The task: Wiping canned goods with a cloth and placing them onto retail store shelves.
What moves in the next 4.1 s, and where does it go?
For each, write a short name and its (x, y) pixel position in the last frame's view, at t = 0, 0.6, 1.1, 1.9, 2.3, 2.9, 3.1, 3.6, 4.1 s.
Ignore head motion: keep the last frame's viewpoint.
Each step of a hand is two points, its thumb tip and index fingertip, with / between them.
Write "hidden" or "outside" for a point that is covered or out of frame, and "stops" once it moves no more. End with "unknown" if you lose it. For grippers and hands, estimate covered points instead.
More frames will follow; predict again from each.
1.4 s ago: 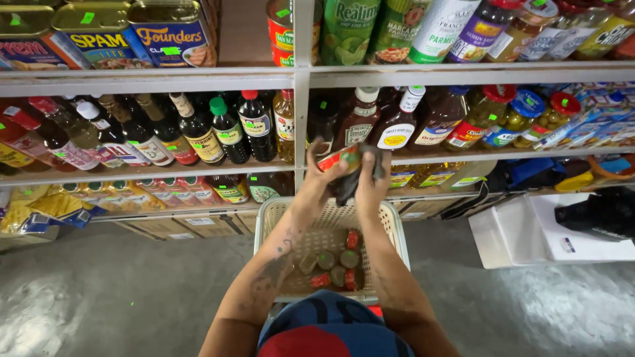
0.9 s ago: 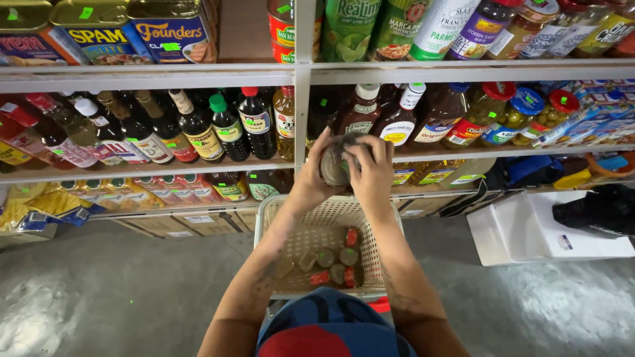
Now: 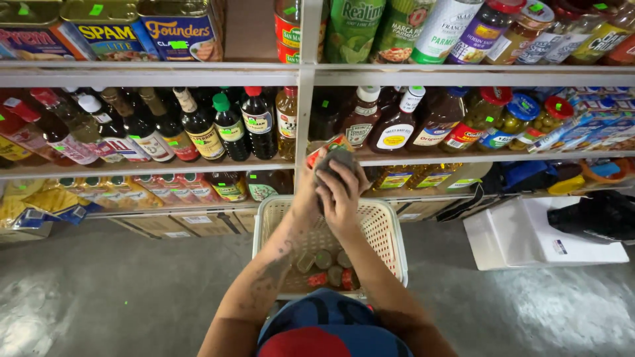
red-orange food can with pull tab: (323, 155) (304, 148) (279, 146) (264, 135) (291, 161) (284, 141) (296, 155) (290, 145) (267, 65)
dark gray cloth: (340, 169) (347, 179) (305, 176) (270, 183) (301, 189) (324, 169) (318, 185) (316, 173) (303, 116)
left hand: (328, 152)/(324, 145) (328, 169)/(290, 129) (300, 168)/(266, 127) (266, 144)/(256, 121) (303, 190)/(284, 136) (309, 169)/(270, 114) (315, 190)/(287, 127) (290, 148)/(283, 126) (287, 86)/(242, 40)
right hand: (325, 177)/(329, 161) (346, 163)/(354, 157) (299, 181)/(305, 179) (282, 172)/(288, 156) (330, 144)/(319, 142) (338, 154)/(324, 147) (327, 139)/(322, 131) (324, 137)/(322, 133) (287, 86)/(307, 54)

